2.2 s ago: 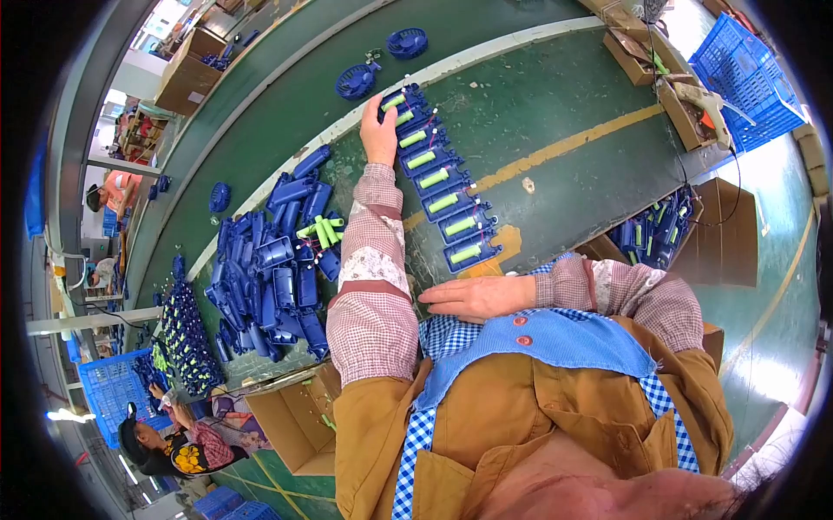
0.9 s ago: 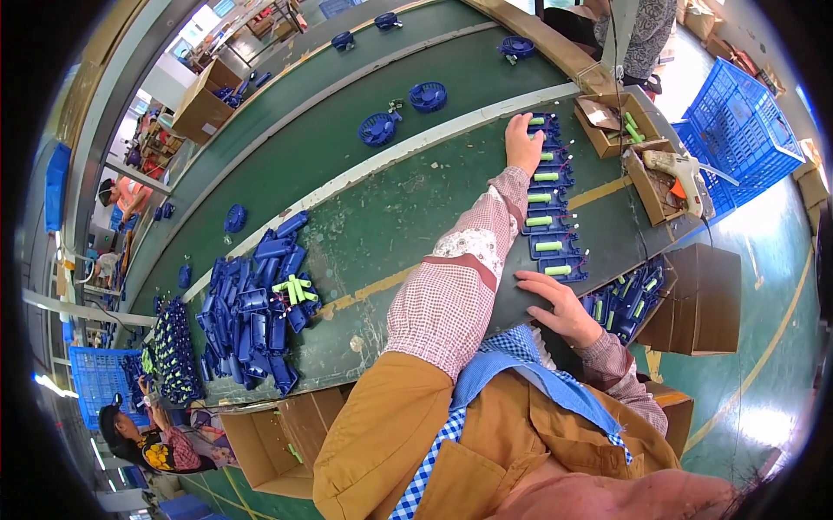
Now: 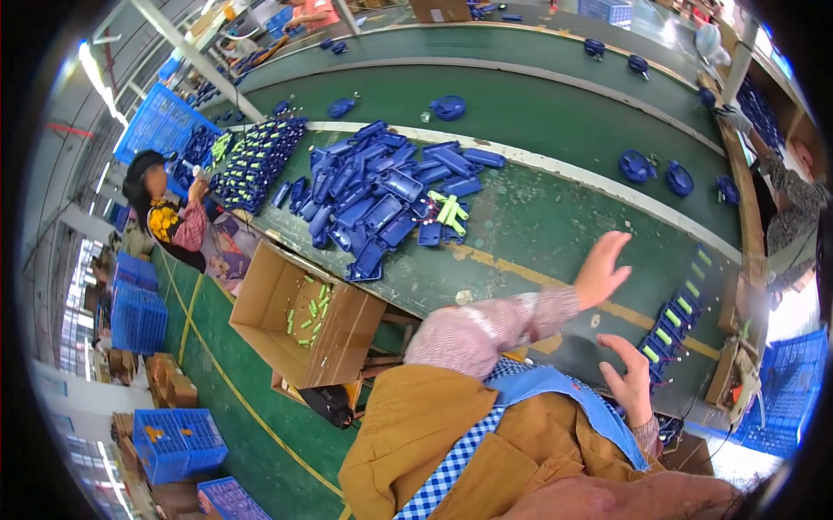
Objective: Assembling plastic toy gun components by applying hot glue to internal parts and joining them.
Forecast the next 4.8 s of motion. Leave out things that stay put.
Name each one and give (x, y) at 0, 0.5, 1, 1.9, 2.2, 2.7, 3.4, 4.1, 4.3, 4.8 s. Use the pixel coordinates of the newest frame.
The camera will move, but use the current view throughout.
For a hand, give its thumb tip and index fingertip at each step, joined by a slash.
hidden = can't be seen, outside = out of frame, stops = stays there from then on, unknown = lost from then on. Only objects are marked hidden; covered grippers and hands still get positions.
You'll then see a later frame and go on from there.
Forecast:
blue plastic half shell: hidden hidden hidden (598, 274) (604, 257) (587, 230) stops
blue plastic half shell: hidden hidden hidden (567, 269) (564, 270) (563, 268) (595, 214) (588, 212) stops
blue plastic half shell: (485, 157) (497, 161) (507, 164) (632, 234) (632, 234) (632, 234) (632, 234) (627, 235) (631, 234) (601, 192)
blue plastic half shell: (431, 231) (431, 231) (429, 229) (509, 277) (516, 275) (516, 271) (514, 261) (513, 265) stops
left hand: (625, 272)/(625, 236) (481, 264)/(474, 230) (482, 269)/(476, 239) (493, 284)/(490, 250) (507, 295)/(522, 269) (506, 285)/(520, 260) (507, 276)/(514, 253) (509, 280)/(515, 258) stops
right hand: (602, 370)/(603, 342) (476, 194)/(454, 152) (464, 194)/(444, 168) (600, 297)/(607, 264) (618, 268)/(614, 255) (572, 272)/(577, 249) (609, 214)/(608, 209) (630, 252)/(630, 229) (633, 249)/(638, 233) (599, 208)/(602, 198)

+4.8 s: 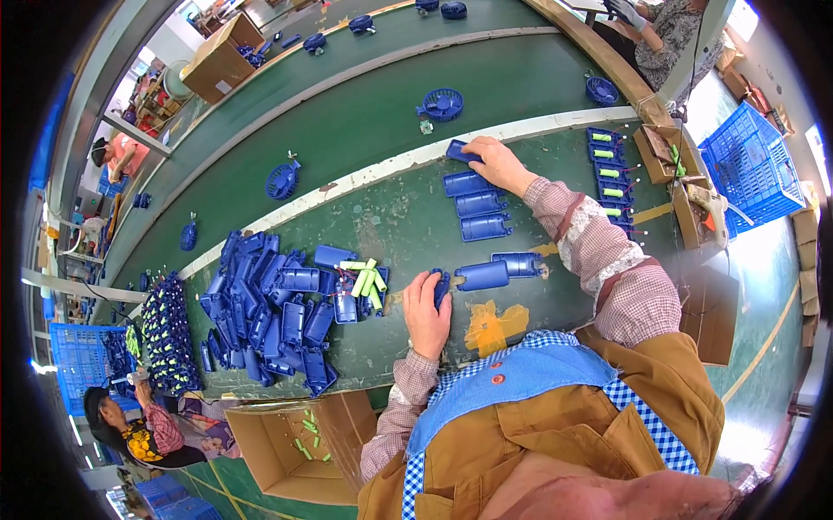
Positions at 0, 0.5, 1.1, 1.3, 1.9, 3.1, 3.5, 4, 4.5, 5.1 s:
blue plastic half shell: (478, 204) (478, 204) (478, 204) (478, 204) (478, 204) (478, 204) (478, 204) (479, 198) (482, 185) (488, 185)
blue plastic half shell: (484, 227) (484, 227) (484, 227) (484, 227) (484, 227) (484, 227) (484, 227) (488, 219) (494, 204) (500, 202)
blue plastic half shell: (482, 276) (482, 276) (467, 282) (459, 280) (461, 287) (486, 286) (503, 270) (515, 262) (532, 243) (527, 248)
blue plastic half shell: (517, 265) (511, 262) (516, 265) (516, 265) (507, 264) (478, 254) (487, 247) (499, 241) (514, 222) (511, 226)
blue plastic half shell: (440, 289) (433, 287) (407, 298) (416, 300) (419, 292) (488, 311) (509, 295) (524, 285) (542, 268) (533, 272)
left hand: (445, 298)/(436, 276) (440, 295)/(430, 273) (409, 302)/(398, 284) (424, 304)/(403, 282) (432, 309)/(414, 293) (474, 306)/(474, 295) (499, 288)/(497, 246) (515, 279)/(506, 242) (534, 266)/(526, 227) (336, 274)/(310, 271)
right hand: (472, 166)/(469, 155) (529, 275)/(524, 252) (474, 296)/(460, 269) (465, 297)/(454, 264) (526, 287)/(521, 277) (524, 214)/(518, 201) (468, 156)/(458, 138) (476, 178)/(458, 158) (508, 203)/(486, 184) (498, 248)/(472, 228)

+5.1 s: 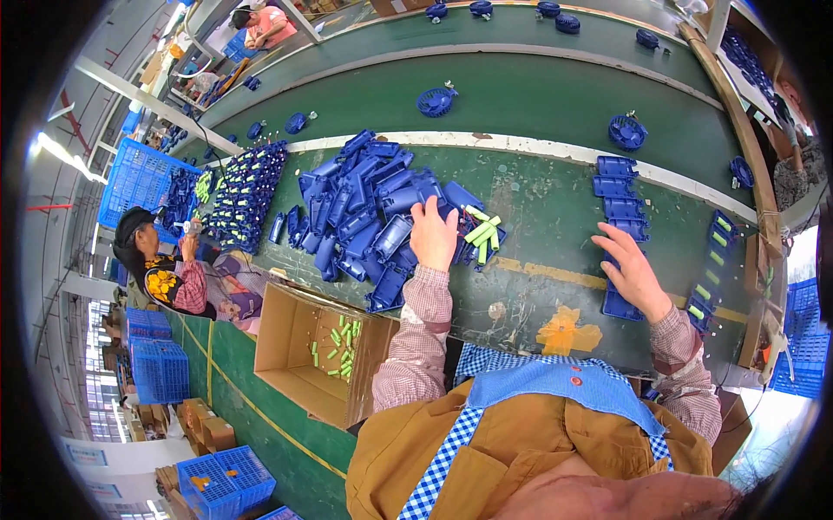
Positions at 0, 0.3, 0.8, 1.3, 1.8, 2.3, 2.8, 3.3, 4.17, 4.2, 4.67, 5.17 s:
blue plastic half shell: (627, 230) (627, 230) (627, 230) (627, 230) (627, 230) (627, 230) (627, 230) (627, 234) (656, 260) stops
blue plastic half shell: (617, 166) (617, 166) (617, 166) (617, 166) (617, 166) (617, 166) (617, 166) (632, 171) (682, 200) stops
blue plastic half shell: (624, 257) (623, 258) (623, 258) (623, 258) (623, 258) (623, 258) (623, 258) (624, 257) (643, 271) (644, 271) (654, 279) (654, 279)
blue plastic half shell: (621, 305) (621, 305) (621, 305) (621, 305) (621, 305) (620, 304) (620, 304) (619, 303) (647, 324) stops
blue plastic half shell: hidden (452, 181) (570, 233) (572, 248) (575, 250) (562, 205) (584, 160) (579, 161) (597, 162) (597, 162) (630, 175) (637, 181)
blue plastic half shell: hidden hidden (576, 259) (564, 272) (571, 276) (565, 225) (587, 179) (572, 179) hidden hidden hidden (634, 201)
left hand: (454, 214)/(431, 199) (449, 201)/(444, 197) (555, 255)/(553, 248) (552, 241)/(560, 230) (553, 269)/(558, 252) (539, 218)/(540, 208) (560, 168)/(568, 157) (621, 196)/(623, 171) (602, 178)/(597, 153) (590, 173)/(584, 148) (621, 193)/(616, 170) (502, 180)/(511, 155)
right hand: (608, 269)/(597, 239) (619, 290)/(615, 262) (612, 305)/(612, 278) (577, 307)/(570, 287) (585, 304)/(579, 282) (605, 317)/(607, 297) (582, 310)/(590, 281) (572, 273)/(588, 243) (610, 296)/(631, 265) (610, 297)/(631, 266) (618, 331)/(633, 309) (614, 332)/(623, 308)

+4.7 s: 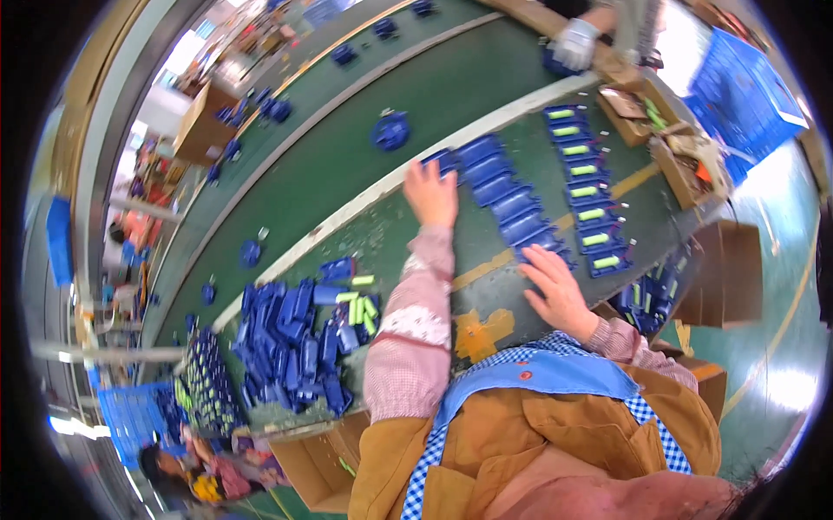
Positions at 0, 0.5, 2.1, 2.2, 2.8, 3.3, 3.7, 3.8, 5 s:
blue plastic half shell: (331, 295) (331, 295) (346, 232) (346, 232) (333, 243) stops
blue plastic half shell: hidden hidden hidden hidden hidden (311, 271) (320, 239) (321, 239) (321, 231)
left hand: (451, 176)/(432, 164) (350, 256)/(340, 231) (345, 230)/(339, 234) (344, 229)/(337, 234) (317, 254)/(324, 249) (296, 266)/(297, 262) (314, 233)/(305, 230) (316, 233)/(306, 231) (343, 255)/(334, 249)
right hand: (529, 294)/(523, 268) (522, 300)/(509, 278) (511, 310)/(498, 293) (511, 311)/(498, 294) unknown

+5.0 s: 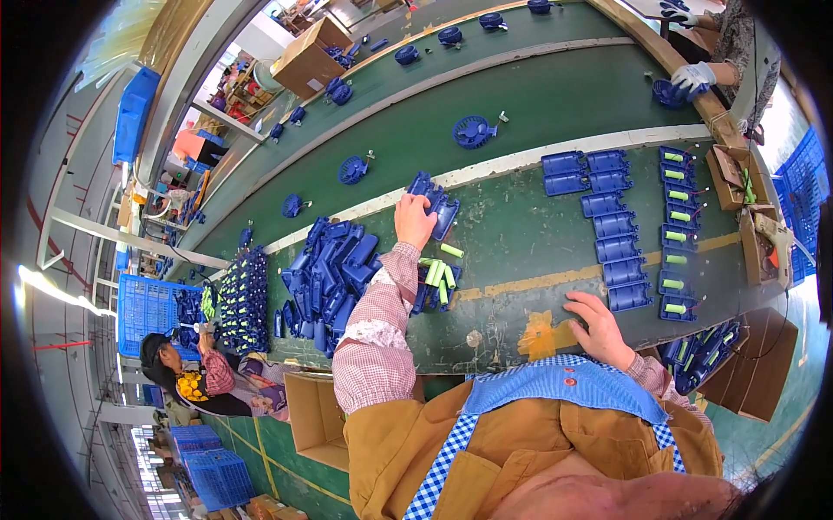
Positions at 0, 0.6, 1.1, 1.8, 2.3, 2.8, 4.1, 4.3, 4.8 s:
blue plastic half shell: (445, 218) (503, 256) (560, 252) (586, 244) stops
blue plastic half shell: (433, 201) (506, 228) (565, 230) (587, 222) (579, 221) stops
blue plastic half shell: (419, 186) (502, 201) (566, 205) (576, 201) (569, 201) stops
bunch of green batteries: (439, 274) (439, 274) (439, 274) (439, 274) (439, 274) (442, 268) (440, 270) (444, 266) (451, 255)
left hand: (433, 216)/(426, 207) (489, 245)/(491, 230) (551, 244)/(561, 225) (590, 238)/(587, 198) (447, 283)/(422, 264) (458, 282)/(438, 255) (447, 290)/(444, 257) (447, 283)/(445, 252) (444, 261)/(443, 252)

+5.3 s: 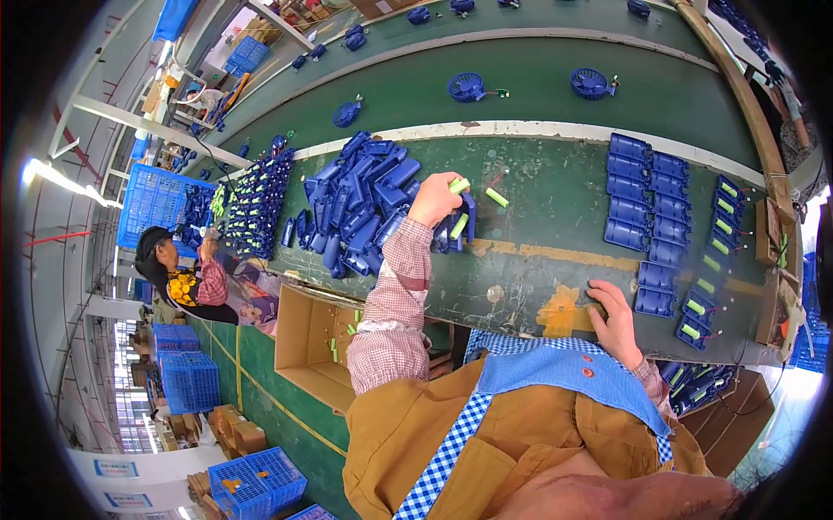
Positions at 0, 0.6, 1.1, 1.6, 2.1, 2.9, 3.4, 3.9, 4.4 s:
bunch of green batteries: (458, 186) (439, 164) (466, 152) stops
blue plastic half shell: (467, 217) (467, 217) (467, 217) (467, 217) (520, 243) (539, 283) (539, 283) (539, 292) (552, 287)
blue plastic half shell: hidden (456, 200) (453, 197) (484, 228) (511, 235) (507, 246) (511, 241) (547, 265) (552, 261)
blue plastic half shell: (442, 235) (442, 235) (442, 235) (466, 237) (451, 235) stops
left hand: (459, 202)/(465, 192) (443, 168)/(436, 151) (458, 201)/(450, 191) (472, 218)/(465, 204) (507, 243)/(519, 215) (497, 244)/(515, 232) (495, 233)/(499, 225) (533, 271)/(538, 250) (537, 277)/(541, 267)

